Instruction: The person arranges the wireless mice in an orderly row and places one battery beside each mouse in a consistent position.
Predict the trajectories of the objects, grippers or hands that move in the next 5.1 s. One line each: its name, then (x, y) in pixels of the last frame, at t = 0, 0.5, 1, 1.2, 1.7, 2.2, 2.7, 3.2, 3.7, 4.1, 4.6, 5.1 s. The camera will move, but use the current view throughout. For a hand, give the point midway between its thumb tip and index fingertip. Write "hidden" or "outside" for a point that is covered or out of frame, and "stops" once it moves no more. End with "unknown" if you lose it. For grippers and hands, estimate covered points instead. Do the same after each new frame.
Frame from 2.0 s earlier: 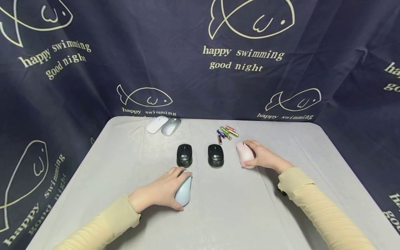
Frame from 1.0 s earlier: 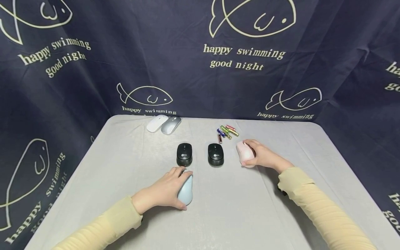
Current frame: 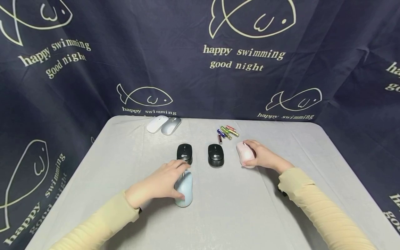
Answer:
left hand: (191, 182) (181, 153) (174, 136) (172, 133) (166, 128) (161, 122) (155, 122) (159, 122) stops

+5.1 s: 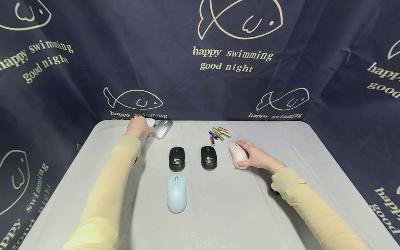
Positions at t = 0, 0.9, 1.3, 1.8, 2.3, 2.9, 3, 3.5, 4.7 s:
white mouse: (147, 126) (148, 128) (151, 129) (154, 133) (162, 138) (173, 145) (176, 147) (188, 155) (211, 182)
left hand: (151, 126) (151, 126) (154, 127) (159, 132) (167, 140) (178, 148) (179, 150) (192, 158) (216, 182)

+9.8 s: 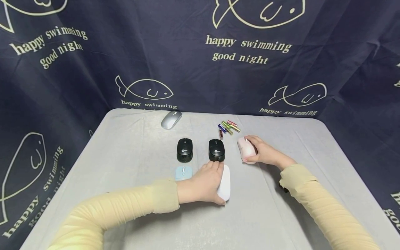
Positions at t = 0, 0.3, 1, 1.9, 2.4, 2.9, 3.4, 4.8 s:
left hand: (228, 183) (228, 185) (229, 187) (229, 187) (225, 185) (222, 173) (210, 154) (189, 129)

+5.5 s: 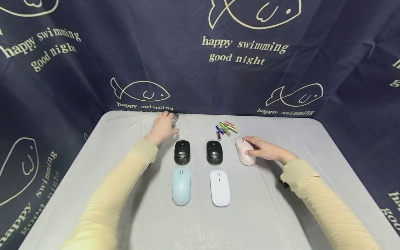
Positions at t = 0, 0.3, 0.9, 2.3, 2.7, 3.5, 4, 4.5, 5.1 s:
silver-gray mouse: (171, 121) (171, 121) (170, 121) (169, 121) (169, 122) (169, 121) (171, 121) (175, 122) (182, 126)
left hand: (179, 123) (178, 121) (173, 120) (172, 120) (172, 122) (174, 122) (177, 123) (179, 124) (186, 128)

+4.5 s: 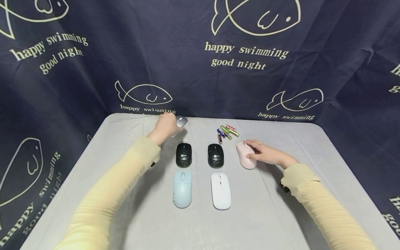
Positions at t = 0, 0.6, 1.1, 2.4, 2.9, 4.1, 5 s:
silver-gray mouse: (178, 124) (185, 128) (194, 133) (222, 148) (235, 157) (252, 177) (258, 185)
left hand: (181, 127) (188, 130) (197, 136) (225, 150) (237, 160) (256, 181) (260, 185)

